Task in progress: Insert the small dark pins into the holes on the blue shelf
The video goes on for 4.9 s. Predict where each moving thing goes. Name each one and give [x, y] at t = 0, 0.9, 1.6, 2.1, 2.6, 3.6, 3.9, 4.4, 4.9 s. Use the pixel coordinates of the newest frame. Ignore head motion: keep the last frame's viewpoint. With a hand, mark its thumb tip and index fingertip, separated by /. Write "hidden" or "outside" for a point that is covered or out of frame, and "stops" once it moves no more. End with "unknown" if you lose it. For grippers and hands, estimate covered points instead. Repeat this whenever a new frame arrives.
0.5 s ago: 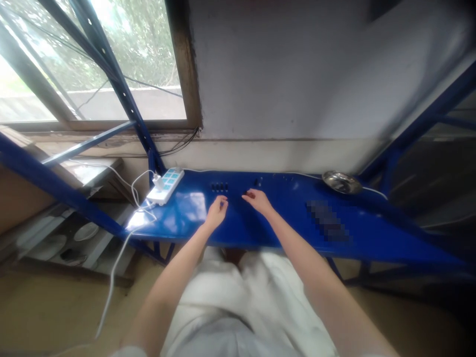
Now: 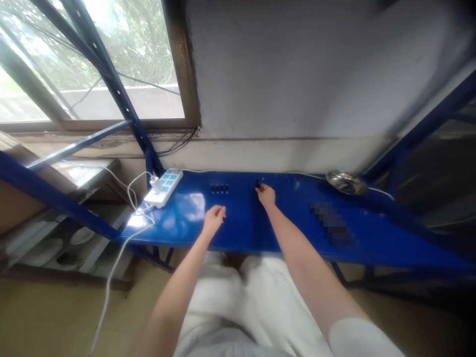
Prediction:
small dark pin: [227, 188] [227, 188] [227, 188] [227, 188] [233, 192] [247, 199] [248, 200] [244, 199] [240, 199]
left hand: [225, 208]/[225, 213] [225, 210]/[225, 215] [225, 211]/[225, 215] [231, 205]/[227, 190] [232, 194]/[225, 181] [243, 195]/[245, 193] [245, 201]/[245, 196] [240, 199]/[240, 198] [236, 195]/[238, 208]
right hand: [257, 189]/[258, 189] [260, 190]/[261, 191] [260, 190]/[262, 191] [264, 193]/[262, 188] [259, 202]/[256, 197] [256, 194]/[253, 200] [255, 192]/[253, 205] [252, 191]/[254, 207] [249, 192]/[253, 208]

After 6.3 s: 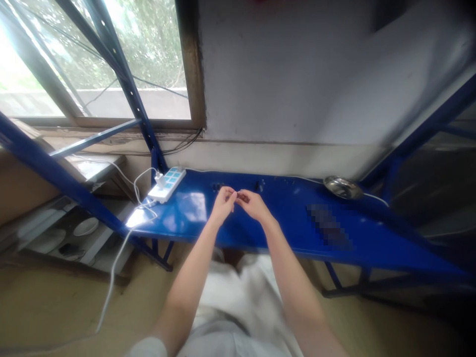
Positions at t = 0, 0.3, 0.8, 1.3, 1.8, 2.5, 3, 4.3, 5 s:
small dark pin: [237, 194] [248, 192] [256, 191] stops
small dark pin: [223, 187] [223, 187] [223, 187] [223, 187] [223, 187] [223, 187] [223, 187] [241, 198] [243, 204]
left hand: [236, 192]/[234, 194] [225, 195]/[224, 196] [227, 203]/[228, 205] [227, 203]/[228, 205] [227, 204]/[228, 206] [227, 204]/[228, 206] [228, 203]/[229, 204] [239, 193]/[241, 194] [239, 203]/[240, 203]
right hand: [235, 198]/[236, 200] [249, 192]/[250, 190] [257, 192]/[258, 194] [257, 192]/[257, 193] [261, 194]/[262, 194] [259, 195]/[262, 194] [261, 197]/[261, 193] [253, 202]/[251, 199] [248, 203]/[245, 207]

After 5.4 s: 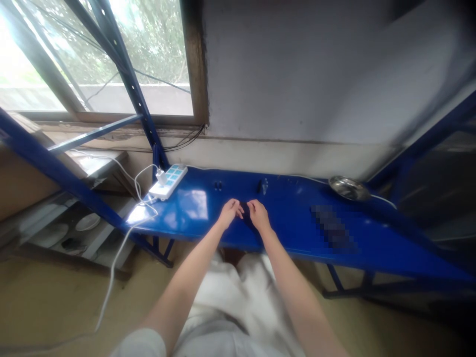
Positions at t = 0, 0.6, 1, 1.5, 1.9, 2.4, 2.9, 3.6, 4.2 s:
small dark pin: [243, 203] [231, 200] [239, 202] [240, 202] [237, 202] [236, 201] [252, 196] [258, 192] [260, 191]
left hand: [240, 201]/[240, 206] [231, 197]/[233, 201] [240, 203]/[240, 207] [237, 202]/[241, 202] [234, 201]/[239, 200] [234, 201]/[238, 201] [235, 203]/[238, 202] stops
right hand: [249, 203]/[247, 207] [254, 201]/[251, 203] [247, 205]/[245, 208] [242, 208]/[240, 211] [238, 205]/[235, 209] [235, 207]/[237, 210] [252, 196]/[254, 198] [258, 194]/[258, 196] [263, 196]/[264, 196]

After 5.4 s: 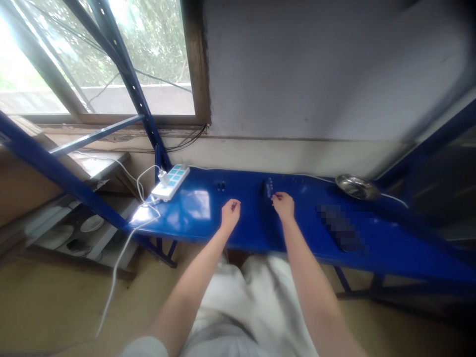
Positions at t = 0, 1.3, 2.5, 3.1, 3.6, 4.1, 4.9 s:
small dark pin: [223, 186] hidden [234, 199] [229, 199] [233, 200] [240, 203] [263, 196]
left hand: [238, 204]/[241, 204] [225, 191]/[227, 185] [231, 196]/[232, 199] [230, 197]/[231, 199] [233, 199]/[234, 204] [238, 203]/[238, 204] [237, 202]/[237, 204]

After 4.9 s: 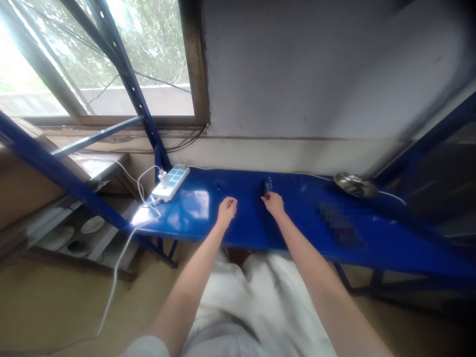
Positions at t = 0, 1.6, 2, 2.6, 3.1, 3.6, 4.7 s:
small dark pin: [219, 185] [219, 185] [222, 187] [226, 190] [246, 195] [248, 196] [235, 197]
left hand: [238, 201]/[237, 203] [218, 188]/[206, 183] [226, 184]/[222, 172] [225, 187]/[227, 189] [242, 194]/[243, 194] [244, 192]/[243, 194] [237, 194]/[234, 200]
right hand: [264, 197]/[264, 198] [270, 201]/[270, 200] [270, 200]/[269, 200] [268, 200]/[266, 199] [252, 191]/[251, 207] [257, 193]/[252, 200] [237, 202]/[239, 203]

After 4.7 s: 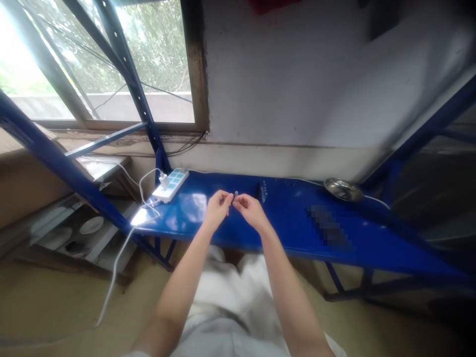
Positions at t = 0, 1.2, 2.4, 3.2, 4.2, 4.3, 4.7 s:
small dark pin: [231, 197] [260, 202] [260, 202] [260, 202] [256, 202] stops
left hand: [233, 195]/[230, 201] [231, 206]/[232, 210] [242, 212]/[243, 203] [252, 200]/[254, 200] [255, 203]/[255, 204] stops
right hand: [233, 202]/[234, 204] [259, 202]/[260, 204] [262, 204]/[265, 205] [265, 205]/[264, 207] [259, 206]/[259, 208] [258, 206]/[258, 208] [256, 207]/[254, 206]

